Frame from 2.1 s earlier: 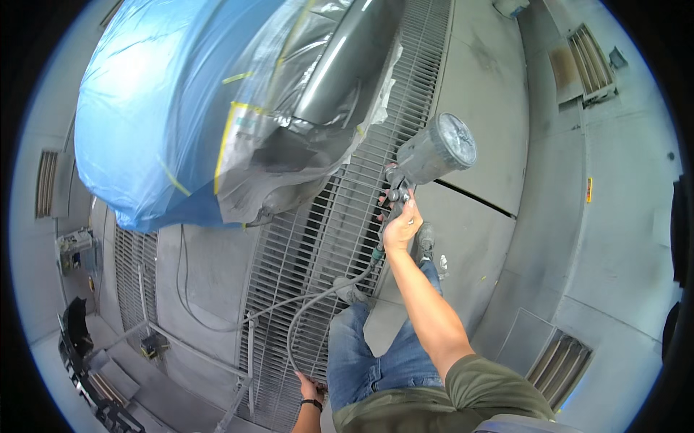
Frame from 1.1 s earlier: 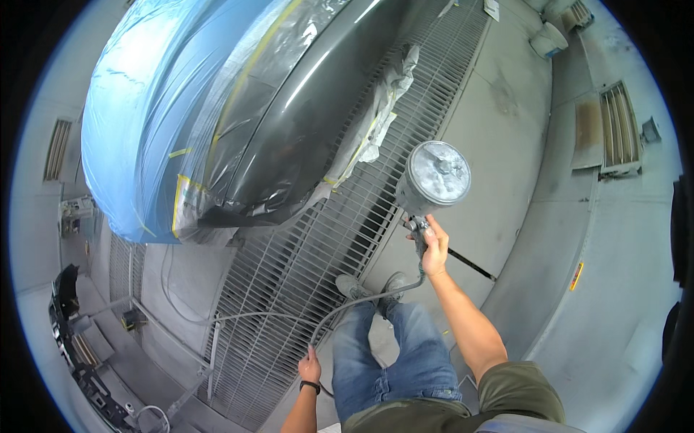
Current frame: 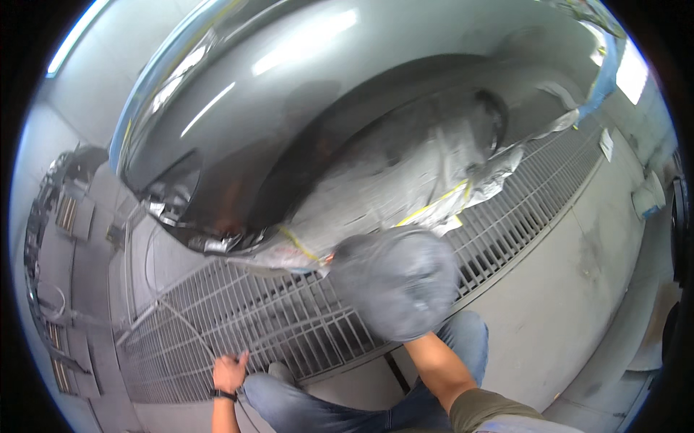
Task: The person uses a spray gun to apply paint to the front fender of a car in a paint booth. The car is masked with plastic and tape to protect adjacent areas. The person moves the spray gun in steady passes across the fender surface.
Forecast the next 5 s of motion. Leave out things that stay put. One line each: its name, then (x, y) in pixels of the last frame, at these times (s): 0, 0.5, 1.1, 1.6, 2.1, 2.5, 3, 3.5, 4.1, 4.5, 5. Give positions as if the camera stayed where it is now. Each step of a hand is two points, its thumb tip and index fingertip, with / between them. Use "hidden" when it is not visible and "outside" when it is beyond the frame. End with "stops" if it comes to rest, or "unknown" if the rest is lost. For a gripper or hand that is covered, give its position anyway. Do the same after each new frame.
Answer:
spray gun with paint cup: (380, 281) (515, 156) (504, 195) (505, 200) (480, 240) (293, 273) (327, 230) (519, 185) (115, 266) (350, 158) (592, 124)
gray air hose: (304, 325) (353, 270) (372, 309) (367, 350) (337, 365) (306, 376) (318, 362) (344, 354) (306, 363) (362, 360) (420, 343)
left hand: (244, 353)/(236, 363) (256, 348)/(244, 369) (277, 384)/(261, 374) (263, 356)/(248, 360) (246, 350)/(238, 347) (226, 356)/(218, 358) (232, 356)/(225, 359) (247, 359)/(238, 362) (236, 363)/(230, 365) (265, 371)/(254, 369) (301, 370)/(286, 373)
right hand: (402, 278)/(387, 254) (521, 184)/(496, 159) (506, 208)/(491, 205) (514, 238)/(494, 221) (478, 300)/(467, 269) (308, 324)/(308, 294) (354, 276)/(336, 260) (517, 224)/(489, 224) (137, 306)/(152, 278) (381, 218)/(360, 224) (599, 159)/(571, 166)

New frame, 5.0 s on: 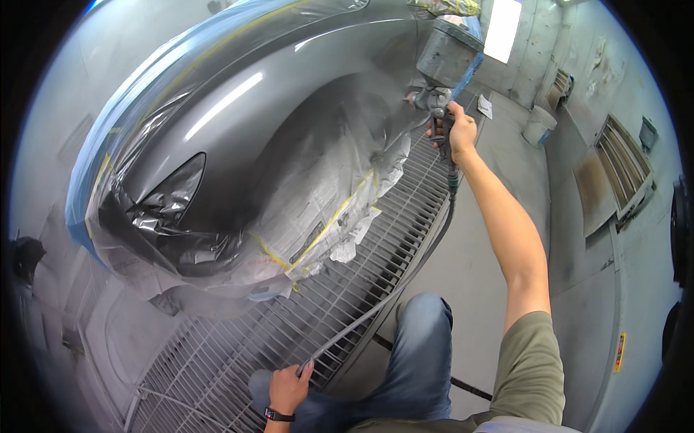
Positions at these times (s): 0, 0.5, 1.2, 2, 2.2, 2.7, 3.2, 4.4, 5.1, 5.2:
spray gun with paint cup: (439, 84) (402, 79) (123, 217) (439, 38) (424, 30) (185, 87) (99, 167) (370, 10) (94, 159) (130, 123)
gray air hose: (396, 290) (388, 313) (337, 337) (415, 274) (403, 275) (387, 338) (359, 324) (439, 293) (370, 401) (390, 376)
left hand: (312, 365)/(300, 379) (293, 383)/(285, 397) (274, 396)/(266, 410) (331, 365)/(321, 381) (319, 370)/(309, 387) (293, 390)/(285, 402) (287, 394)/(281, 409) outside outside outside
right hand: (450, 101)/(435, 115) (412, 100)/(404, 118) (148, 230)/(165, 237) (453, 51)/(444, 68) (430, 43)/(430, 59) (189, 93)/(224, 100) (92, 153)/(122, 164) (390, 15)/(394, 36) (103, 154)/(120, 175) (144, 114)/(158, 138)

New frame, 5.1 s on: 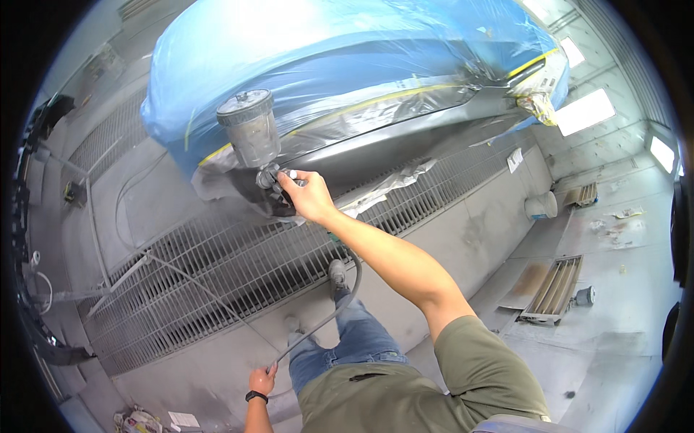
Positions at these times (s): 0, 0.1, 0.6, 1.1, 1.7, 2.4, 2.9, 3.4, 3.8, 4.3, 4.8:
spray gun with paint cup: (264, 160) (296, 147) (466, 116) (473, 104) (221, 157) (482, 100) (565, 170) (568, 173) (566, 174) (558, 165) (559, 178)
gray air hose: (334, 314) (350, 306) (425, 266) (415, 263) (326, 310) (439, 251) (428, 284) (432, 265) (441, 268) (444, 263) (466, 248)
left hand: (277, 364)/(270, 376) (284, 358)/(277, 370) (333, 296)/(316, 308) (314, 295)/(297, 309) (261, 343)/(253, 354) (357, 281)/(340, 295) (334, 319)/(320, 324) (398, 335)/(389, 349) (448, 355)/(446, 370) (448, 337)/(444, 349) (431, 285)/(428, 292)
right hand: (284, 175)/(285, 183) (315, 161)/(315, 172) (475, 129)/(472, 142) (471, 118)/(478, 131) (239, 170)/(254, 178) (491, 112)/(483, 124) (564, 178)/(550, 175) (558, 189)/(557, 179) (557, 188)/(556, 177) (556, 182)/(551, 173) (569, 192)/(553, 185)

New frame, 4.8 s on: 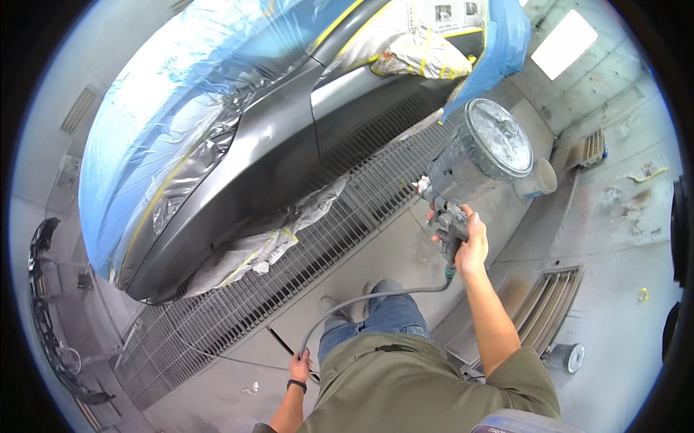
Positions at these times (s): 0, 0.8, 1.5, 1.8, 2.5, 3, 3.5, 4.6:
spray gun with paint cup: (453, 186) (372, 205) (318, 220) (338, 203) (391, 170) (345, 213) (331, 209) (353, 204)
gray air hose: (369, 296) (316, 275) (288, 282) (306, 264) (344, 233) (311, 263) (313, 265) (322, 266)
left hand: (306, 350)/(308, 356) (272, 303)/(267, 304) (247, 296)/(243, 301) (269, 287)/(265, 290) (309, 265)/(305, 262) (277, 278)/(273, 279) (285, 285)/(281, 287) (291, 284)/(287, 283)
right hand: (478, 214)/(447, 203) (377, 218)/(367, 214) (326, 231)/(316, 229) (346, 213)/(337, 210) (392, 182)/(386, 175) (347, 226)/(344, 221) (340, 222)/(337, 217) (352, 223)/(350, 219)

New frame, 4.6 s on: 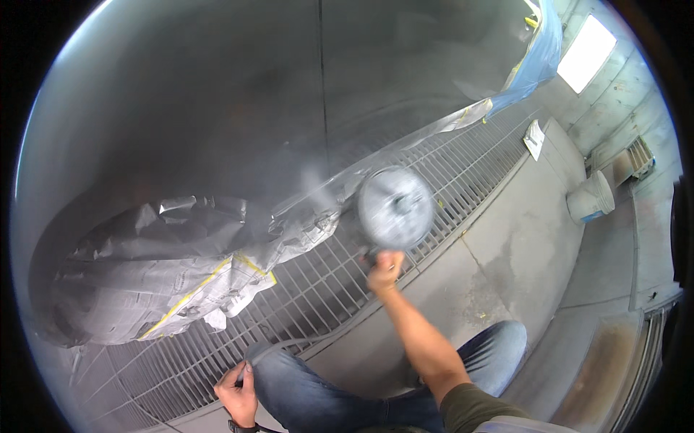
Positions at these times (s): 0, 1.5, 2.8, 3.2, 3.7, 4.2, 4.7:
spray gun with paint cup: (382, 216) (477, 139) (474, 137) (503, 119) (451, 134) (200, 231) (340, 131)
gray air hose: (314, 338) (358, 306) (390, 284) (412, 261) (345, 328) (276, 375) (332, 334)
left hand: (248, 369)/(243, 365) (283, 369)/(277, 363) (310, 352)/(302, 349) (338, 345)/(329, 343) (254, 386)/(249, 382) (225, 405)/(221, 401) (248, 386)/(243, 382)
right hand: (379, 255)/(375, 247) (485, 165)/(471, 155) (494, 164)/(466, 159) (518, 141)/(497, 133) (461, 164)/(439, 163) (219, 294)/(220, 268) (370, 162)/(350, 160)

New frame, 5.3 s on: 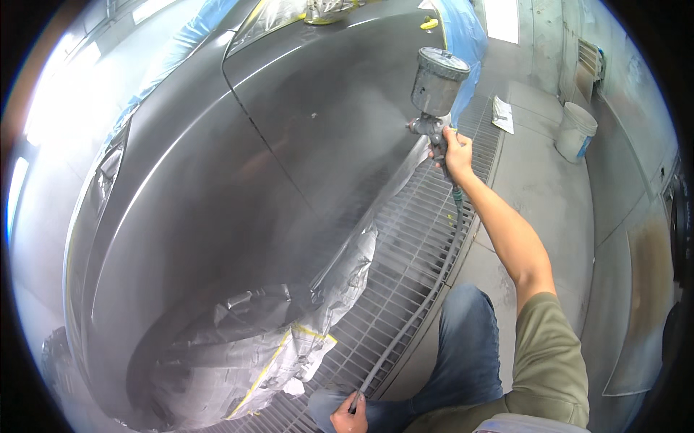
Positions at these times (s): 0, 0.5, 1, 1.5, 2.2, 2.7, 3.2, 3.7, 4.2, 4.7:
spray gun with paint cup: (434, 111) (398, 129) (232, 331) (216, 306) (427, 103) (402, 84) (180, 292) (138, 330) (371, 93) (436, 48)
gray air hose: (423, 306) (397, 347) (359, 399) (362, 375) (433, 301) (421, 313) (369, 381) (349, 365) (423, 317) (447, 277)
left hand: (364, 397)/(356, 394) (335, 418)/(330, 415) outside (326, 432)/(322, 429) (374, 395)/(365, 391) (357, 398)/(350, 395) (326, 428)/(322, 425) (322, 432)/(316, 430) (359, 408)/(351, 403) (383, 394)/(371, 387)
right hand: (444, 126)/(435, 139) (409, 155)/(402, 161) (255, 352)/(253, 329) (241, 317)/(236, 309) (442, 116)/(431, 135) (417, 106)/(413, 118) (202, 329)/(208, 297) (161, 342)/(165, 326) (393, 108)/(379, 127) (448, 61)/(442, 80)

